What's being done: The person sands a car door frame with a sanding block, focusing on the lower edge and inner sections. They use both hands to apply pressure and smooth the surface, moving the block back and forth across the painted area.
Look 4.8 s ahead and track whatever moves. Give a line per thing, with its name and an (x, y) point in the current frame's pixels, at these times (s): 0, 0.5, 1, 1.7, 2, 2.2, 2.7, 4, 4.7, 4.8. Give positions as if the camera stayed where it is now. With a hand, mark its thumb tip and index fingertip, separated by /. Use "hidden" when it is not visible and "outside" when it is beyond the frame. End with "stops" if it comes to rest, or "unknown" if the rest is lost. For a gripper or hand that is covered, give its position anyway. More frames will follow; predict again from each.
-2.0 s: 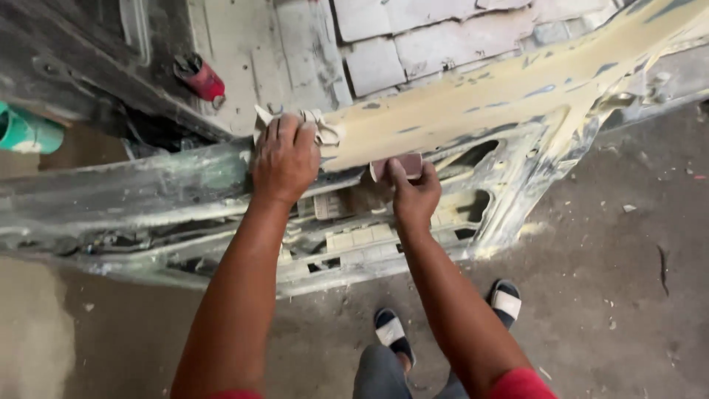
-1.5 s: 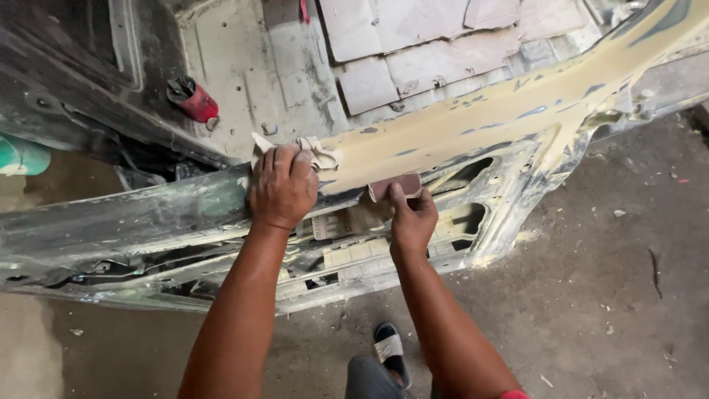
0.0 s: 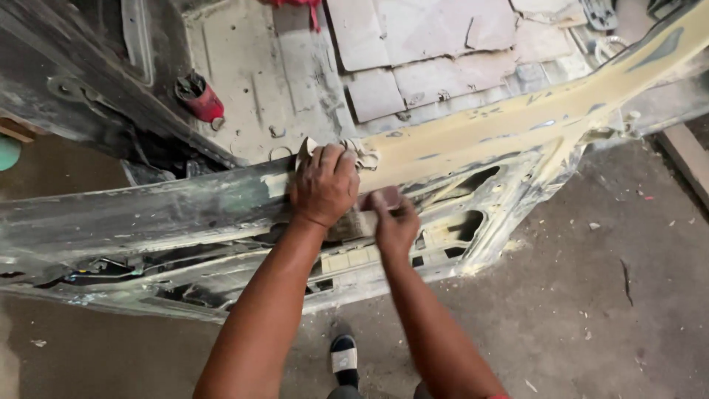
reddish-brown sandpaper piece: (382, 198) (414, 192) (405, 196) (404, 190) (433, 196) (374, 206) (399, 196) (425, 188) (411, 195) (410, 197)
right hand: (383, 193)/(385, 195) (404, 187)/(405, 187) (394, 193)/(398, 192) (399, 189)/(401, 191) (418, 187)/(417, 190) (361, 208)/(369, 201) (393, 192)/(392, 193) (422, 184)/(423, 189) (404, 196)/(421, 198) (402, 200)/(422, 202)

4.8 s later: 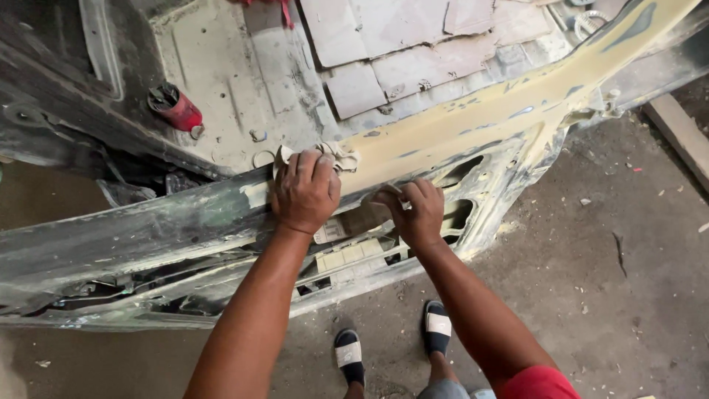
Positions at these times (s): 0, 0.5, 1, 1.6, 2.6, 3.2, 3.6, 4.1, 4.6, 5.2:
reddish-brown sandpaper piece: (390, 195) (398, 191) (387, 194) (388, 194) (509, 236) (499, 245) (541, 232) (538, 205) (515, 197) (549, 180)
crumpled off-white rag: (320, 157) (321, 154) (317, 160) (321, 159) (444, 144) (499, 115) (384, 154) (474, 129) (512, 219) (532, 168)
left hand: (330, 170)/(329, 159) (331, 168)/(329, 159) (328, 170)/(327, 159) (328, 172)/(328, 162) (462, 168)/(474, 158) (538, 142)/(543, 132) (404, 175)/(395, 147) (494, 156)/(493, 155) (517, 187)/(514, 185) (518, 169)/(513, 160)
right hand: (382, 198)/(402, 200) (390, 195)/(407, 197) (373, 200)/(396, 208) (384, 191)/(384, 193) (512, 232)/(510, 234) (504, 243)/(505, 249) (540, 232)/(539, 233) (535, 205)/(535, 203) (516, 205)/(513, 197) (563, 160)/(558, 166)

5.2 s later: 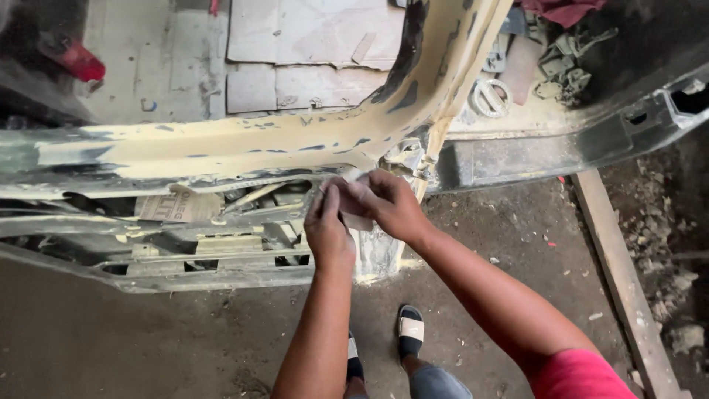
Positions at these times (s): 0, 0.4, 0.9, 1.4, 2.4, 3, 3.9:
reddish-brown sandpaper piece: (352, 206) (313, 183) (329, 215) (344, 179) (352, 183) (348, 195) (350, 192)
crumpled off-white rag: (338, 191) (365, 152) (325, 139) (380, 225) (378, 187) stops
left hand: (333, 189)/(335, 180) (294, 174)/(298, 167) (333, 213)/(332, 210) (347, 178)/(342, 177) (354, 184)/(346, 189) (355, 190)/(345, 200) (354, 177)/(346, 189)
right hand: (353, 190)/(358, 195) (364, 151)/(373, 148) (335, 156)/(328, 140) (381, 228)/(375, 220) (375, 206)/(375, 194) stops

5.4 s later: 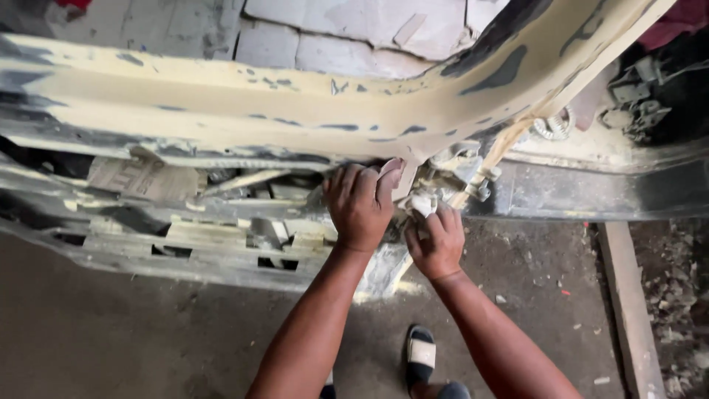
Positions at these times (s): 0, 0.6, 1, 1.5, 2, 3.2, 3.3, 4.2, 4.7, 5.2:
reddish-brown sandpaper piece: (391, 171) (406, 167) (401, 178) (403, 186) (397, 197) (397, 179) (383, 208) (393, 179) (380, 200) (382, 199)
left hand: (393, 171)/(378, 185) (401, 170)/(386, 179) (402, 176)/(385, 189) (405, 184)/(395, 194) (399, 190)/(389, 199) (396, 183)/(384, 192) (391, 197)/(382, 203) (392, 183)/(379, 195) (382, 197)/(371, 204) (386, 187)/(376, 194)
right hand: (413, 220)/(421, 204) (412, 223)/(421, 207) (412, 224)/(420, 206) (416, 224)/(420, 209) (418, 223)/(423, 212) (418, 223)/(422, 214) (418, 222)/(422, 212) (416, 228)/(422, 221) stops

